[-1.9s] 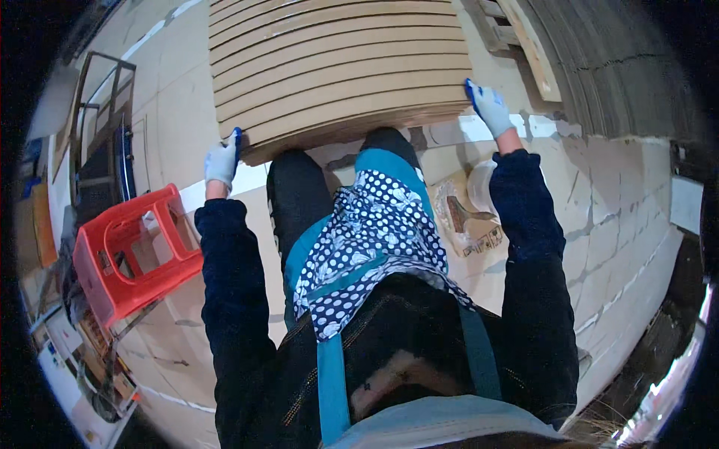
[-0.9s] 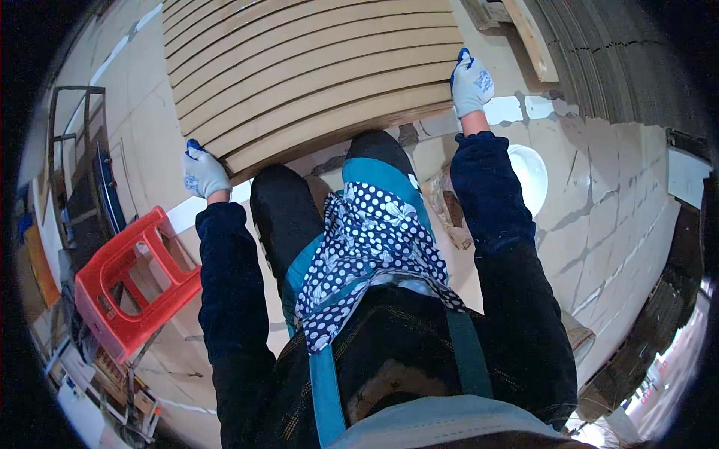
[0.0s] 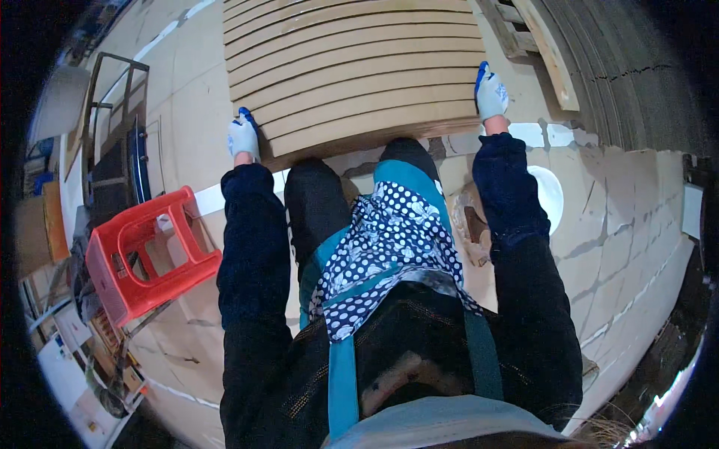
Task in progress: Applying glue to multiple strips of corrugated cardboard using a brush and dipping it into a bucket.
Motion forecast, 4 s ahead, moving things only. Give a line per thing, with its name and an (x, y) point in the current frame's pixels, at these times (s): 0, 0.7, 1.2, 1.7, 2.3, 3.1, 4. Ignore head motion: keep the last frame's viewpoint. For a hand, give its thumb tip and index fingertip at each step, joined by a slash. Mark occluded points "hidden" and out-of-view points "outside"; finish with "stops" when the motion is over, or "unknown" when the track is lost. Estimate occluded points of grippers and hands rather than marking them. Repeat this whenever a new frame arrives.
wide wooden-handled glue brush: (474, 224) (474, 224) (474, 224) (474, 224) (483, 228) (563, 226) (556, 214)
fanned stack of brown cardboard sheets: (354, 58) (345, 23) (340, 20) (336, 7) (343, 18) (340, 19) (351, 15)
left hand: (243, 108)/(242, 122) (231, 116)/(235, 123) (229, 118)/(234, 126) (243, 106)/(243, 123) (235, 103)/(229, 119) (230, 101)/(225, 115) (235, 100)/(228, 109)
right hand: (482, 65)/(484, 81) (471, 70)/(480, 71) (473, 71)/(477, 73) (466, 240)/(471, 234) (485, 224)/(489, 223) (559, 226)/(556, 219) (565, 218)/(556, 217)

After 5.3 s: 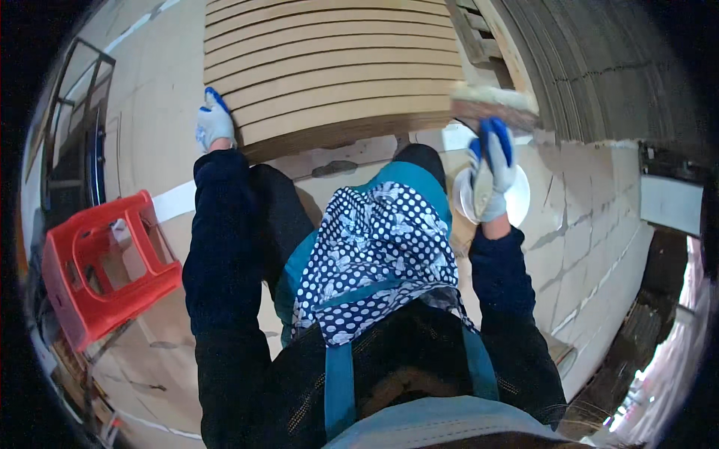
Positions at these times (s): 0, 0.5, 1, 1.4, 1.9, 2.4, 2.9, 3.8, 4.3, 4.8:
wide wooden-handled glue brush: (492, 129) (331, 77) (314, 7) (311, 31) (305, 71) (297, 99) (285, 50) (342, 14) (363, 3) outside
fanned stack of brown cardboard sheets: (331, 47) (309, 49) (304, 42) (299, 44) (297, 45) (299, 45) (301, 49) (318, 47) stops
left hand: (209, 92)/(206, 107) (218, 91)/(215, 114) (218, 92)/(218, 115) (214, 99)/(213, 121) (214, 99)/(212, 121) (216, 97)/(214, 119) (215, 96)/(215, 118) (216, 93)/(211, 114) stops
right hand: (476, 148)/(481, 130) (315, 67)/(331, 64) (310, 0)/(322, 4) (296, 21)/(313, 22) (286, 43)/(303, 35) (290, 82)/(293, 70) (275, 50)/(281, 40) (332, 20)/(337, 16) outside/(364, 0) outside

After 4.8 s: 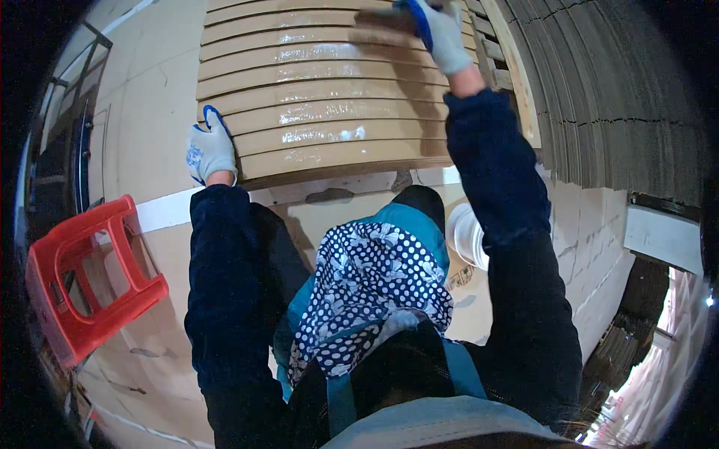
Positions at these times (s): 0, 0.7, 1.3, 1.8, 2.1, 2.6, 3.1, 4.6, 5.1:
wide wooden-handled glue brush: (395, 17) (351, 39) (301, 71) (354, 151) (404, 116) (349, 52) (421, 31) (402, 158) (353, 178)
fanned stack of brown cardboard sheets: (335, 63) (323, 64) (322, 71) (327, 74) (334, 69) (333, 69) (329, 71) (342, 84) (338, 83)
right hand: (400, 14)/(402, 21) outside (299, 69)/(310, 60) (356, 144)/(348, 131) (418, 115)/(411, 104) (364, 32)/(361, 25) (436, 20)/(431, 18) (405, 153)/(408, 148) (350, 171)/(349, 159)

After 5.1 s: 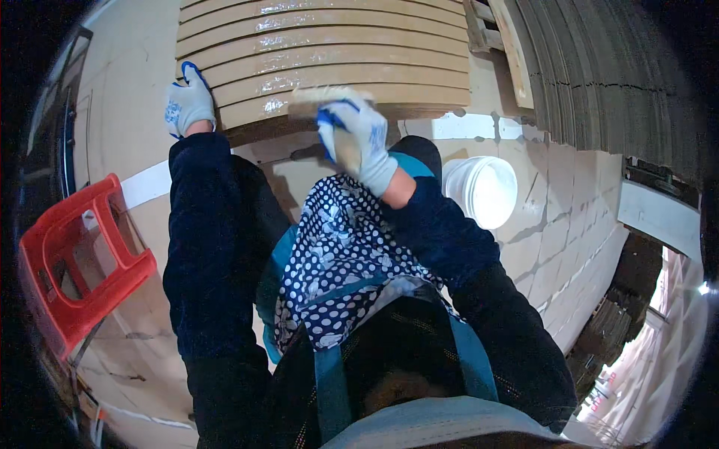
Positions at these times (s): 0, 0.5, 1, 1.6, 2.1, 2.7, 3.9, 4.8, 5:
wide wooden-handled glue brush: (335, 119) (329, 130) (286, 57) outside (253, 17) (255, 77) (452, 105) outside (428, 35)
fanned stack of brown cardboard sheets: (320, 34) (319, 33) (306, 26) (303, 14) (321, 20) (314, 33) (319, 33) (321, 22) (323, 12)
right hand: (332, 113)/(331, 100) (345, 127)/(343, 118) (320, 58)/(318, 46) outside outside (284, 94)/(273, 84) (430, 121)/(425, 109) outside (406, 47)/(404, 35)

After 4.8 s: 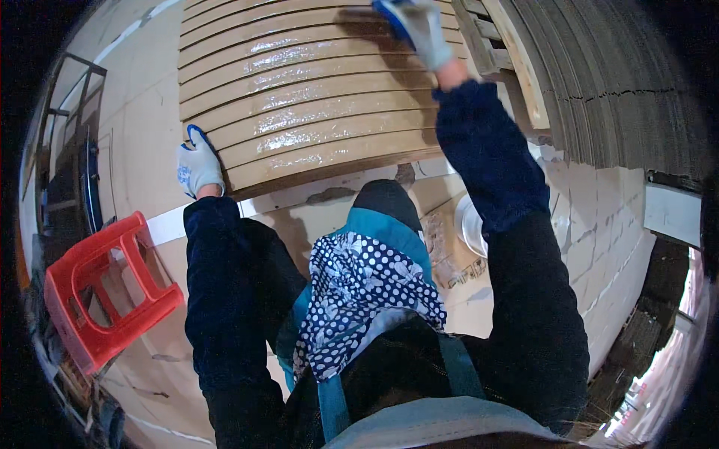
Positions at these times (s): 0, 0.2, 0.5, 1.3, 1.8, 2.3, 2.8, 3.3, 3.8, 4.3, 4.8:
wide wooden-handled glue brush: (382, 15) (395, 106) outside (481, 215) (443, 238) (449, 246) (457, 259) stops
fanned stack of brown cardboard sheets: (317, 65) (317, 54) (348, 43) (315, 23) (312, 5) (300, 9) (309, 8) (310, 6) (313, 6) outside (303, 9)
left hand: (194, 127)/(192, 148) (189, 124)/(185, 144) (191, 124)/(187, 141) (193, 122)/(190, 141) (193, 119)/(180, 127) (192, 121)/(180, 134) (193, 123)/(186, 138) (194, 120)/(187, 134) (192, 121)/(185, 136) (199, 117)/(192, 132) (191, 126)/(183, 141)
right hand: (394, 10)/(387, 2) (397, 92)/(394, 79) outside (477, 214)/(478, 202) (453, 229)/(449, 225) (447, 202)/(445, 193) (458, 88)/(453, 102) (460, 94)/(453, 95) (464, 98)/(456, 85) (467, 100)/(461, 92) (460, 101)/(451, 90)

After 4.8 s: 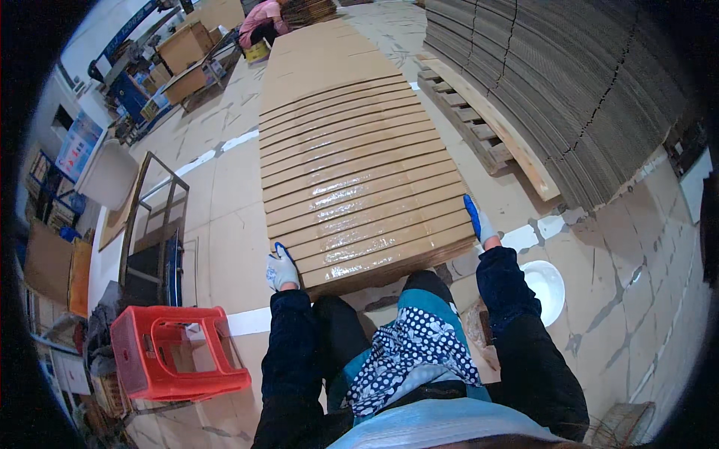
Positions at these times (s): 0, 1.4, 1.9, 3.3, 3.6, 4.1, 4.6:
left hand: (279, 242)/(272, 254) (294, 237)/(290, 235) (260, 246)/(255, 241) (279, 243)/(277, 256) stops
right hand: (472, 205)/(467, 199) (495, 206)/(485, 197) (460, 196)/(457, 200) (465, 204)/(464, 202) (465, 205)/(466, 201) (468, 204)/(467, 202) (469, 198)/(469, 201)

